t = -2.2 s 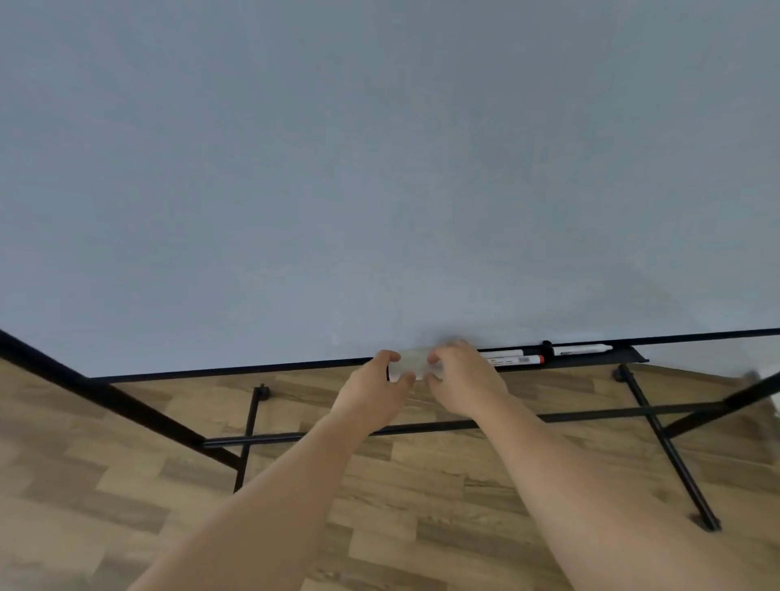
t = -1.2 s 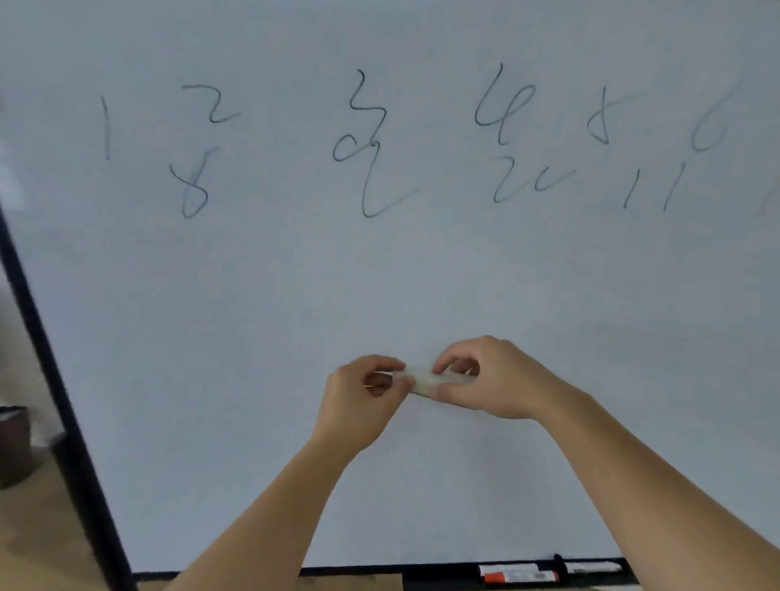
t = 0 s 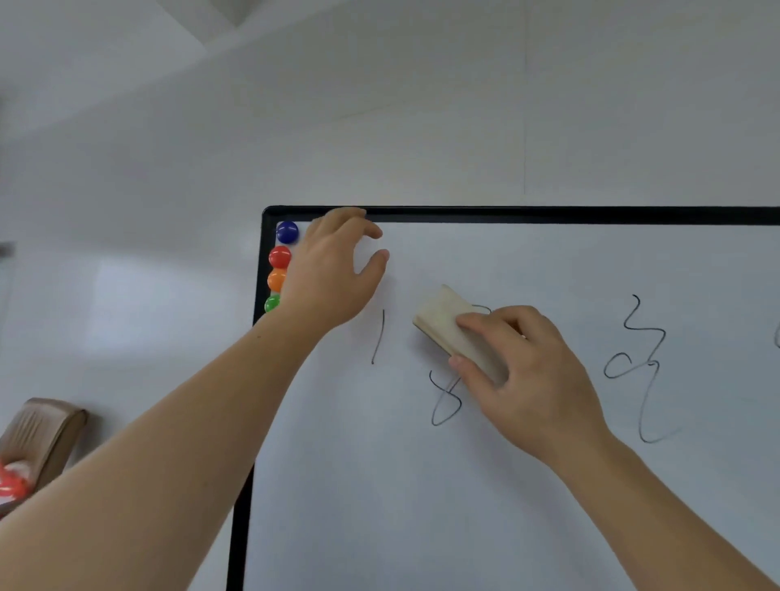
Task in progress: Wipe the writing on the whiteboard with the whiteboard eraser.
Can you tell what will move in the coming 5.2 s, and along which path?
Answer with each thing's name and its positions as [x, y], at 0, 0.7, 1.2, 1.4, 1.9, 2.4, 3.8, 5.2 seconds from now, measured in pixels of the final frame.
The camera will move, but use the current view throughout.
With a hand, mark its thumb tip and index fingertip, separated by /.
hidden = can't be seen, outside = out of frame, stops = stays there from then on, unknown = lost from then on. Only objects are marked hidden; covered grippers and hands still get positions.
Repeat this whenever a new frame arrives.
beige whiteboard eraser: [463, 334] [414, 333] [413, 339] [454, 292] [460, 298] [464, 363] [529, 379] [721, 352]
left hand: [381, 250]/[376, 233] [362, 246]/[358, 234] [365, 245]/[359, 235] [366, 246]/[358, 235] [368, 246]/[359, 237] [427, 246]/[416, 233] [514, 241]/[502, 238] [590, 256]/[566, 250]
right hand: [458, 358]/[461, 322] [421, 353]/[420, 324] [419, 358]/[418, 329] [449, 316]/[457, 286] [457, 322]/[463, 292] [472, 381]/[469, 351] [536, 400]/[527, 371] [719, 375]/[719, 345]

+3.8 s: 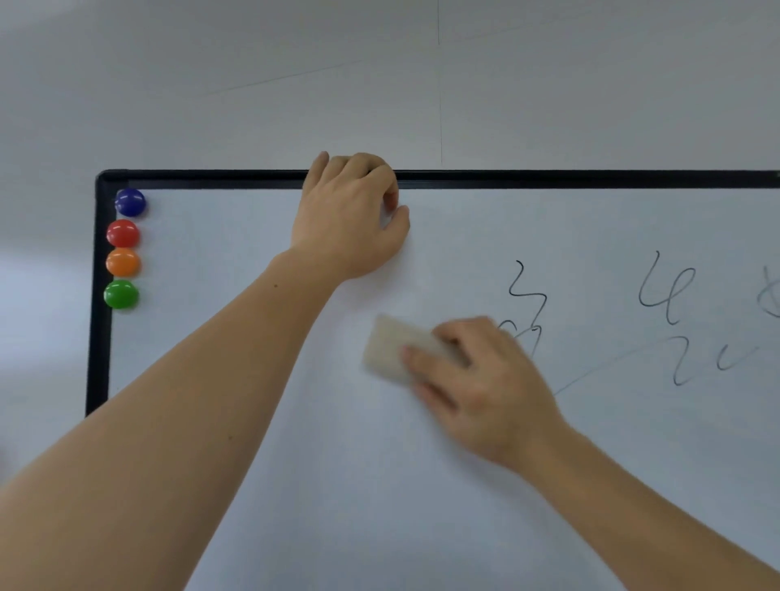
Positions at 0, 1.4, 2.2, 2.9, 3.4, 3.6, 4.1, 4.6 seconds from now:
beige whiteboard eraser: [414, 355] [589, 312] [652, 294] [721, 288] [683, 377] [763, 301] [714, 346] [729, 349]
left hand: [398, 207]/[388, 204] [475, 221]/[454, 216] [533, 224]/[508, 219] [617, 224]/[591, 220] [616, 224]/[592, 224] [616, 224]/[594, 226] [613, 225]/[594, 230] [653, 211]/[620, 206]
right hand: [425, 376]/[415, 346] [593, 334]/[592, 305] [649, 316]/[654, 285] [709, 312]/[721, 279] [685, 399]/[683, 368] [746, 328]/[762, 297] [715, 374]/[718, 341] [727, 379]/[736, 345]

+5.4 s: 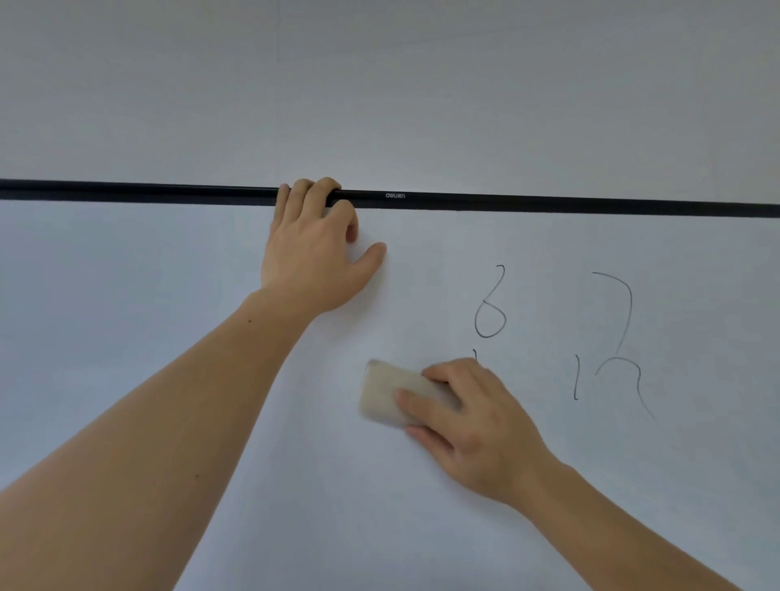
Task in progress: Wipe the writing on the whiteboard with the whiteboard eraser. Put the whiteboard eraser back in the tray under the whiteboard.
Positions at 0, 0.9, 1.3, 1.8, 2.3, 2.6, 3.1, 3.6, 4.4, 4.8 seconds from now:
beige whiteboard eraser: [408, 397] [500, 321] [475, 383] [633, 305] [605, 332] [599, 278] [675, 342] [674, 383] [664, 471] outside
left hand: [379, 246]/[347, 240] [397, 253]/[350, 240] [430, 249]/[393, 229] [511, 261]/[477, 229] [517, 256]/[474, 231] [518, 255]/[474, 231] [517, 257]/[474, 235] [523, 268]/[486, 244] [542, 492]/[518, 466] outside
right hand: [415, 418]/[406, 389] [498, 345]/[501, 315] [471, 404]/[468, 374] [622, 322]/[642, 294] [603, 353]/[610, 327] [589, 300]/[603, 273] [655, 354]/[681, 333] [653, 399]/[676, 377] [641, 485]/[669, 460] outside

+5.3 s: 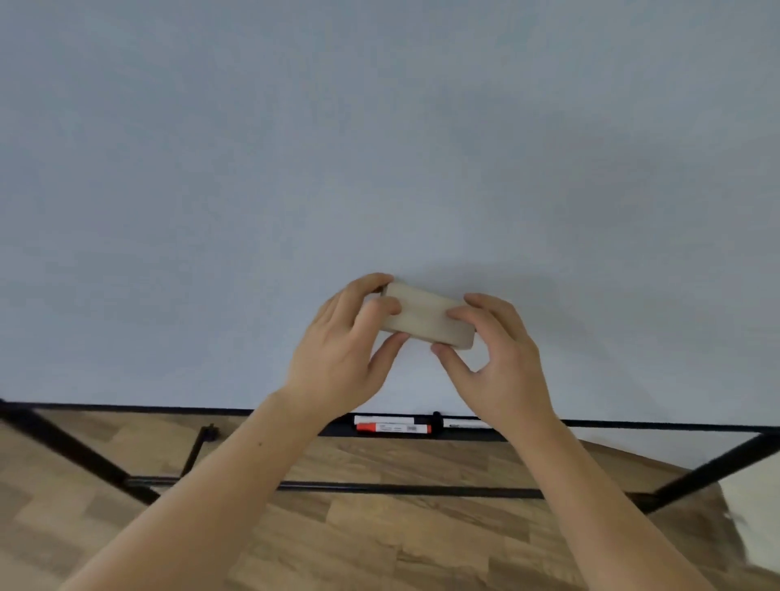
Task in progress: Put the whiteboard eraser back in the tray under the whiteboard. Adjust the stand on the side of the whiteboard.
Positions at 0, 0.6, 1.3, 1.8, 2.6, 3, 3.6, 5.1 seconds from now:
beige whiteboard eraser: [427, 314] [345, 417] [336, 431] [414, 360] stops
black-framed whiteboard on wheeled stand: [366, 171] [366, 171] [366, 171] [366, 171] [366, 171] [366, 171] [296, 217] [336, 194]
left hand: [400, 328]/[386, 311] [304, 426]/[298, 413] [294, 432]/[290, 422] [106, 433]/[109, 416] outside outside outside [65, 238]/[87, 242]
right hand: [437, 351]/[450, 318] [343, 433]/[343, 414] [319, 428]/[329, 419] [109, 397]/[130, 380] outside outside outside outside/[14, 160]

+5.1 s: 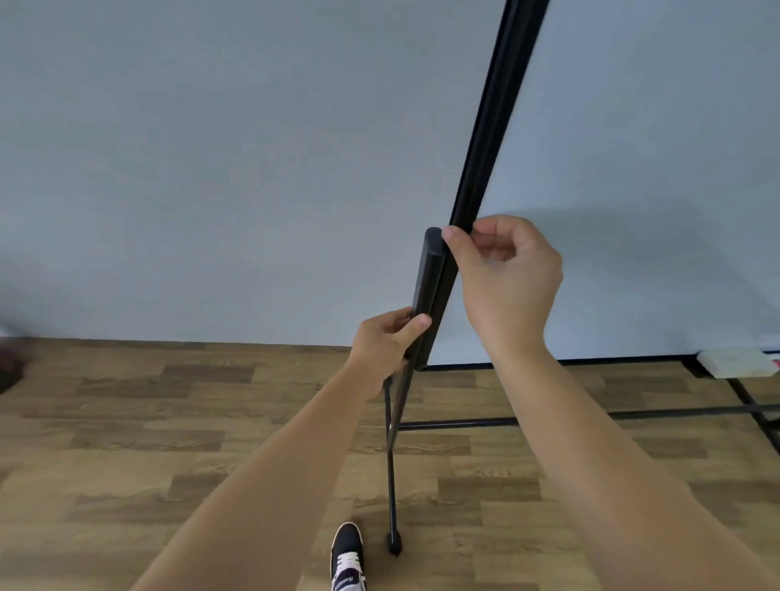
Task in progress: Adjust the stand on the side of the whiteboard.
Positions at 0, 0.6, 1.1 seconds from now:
black-framed whiteboard on wheeled stand: [658, 171] [610, 124] [654, 83]
left hand: [429, 317]/[418, 310] [421, 249]/[415, 251] [422, 244]/[415, 245]
right hand: [452, 223]/[474, 225] [437, 145]/[455, 154] [438, 148]/[454, 151]

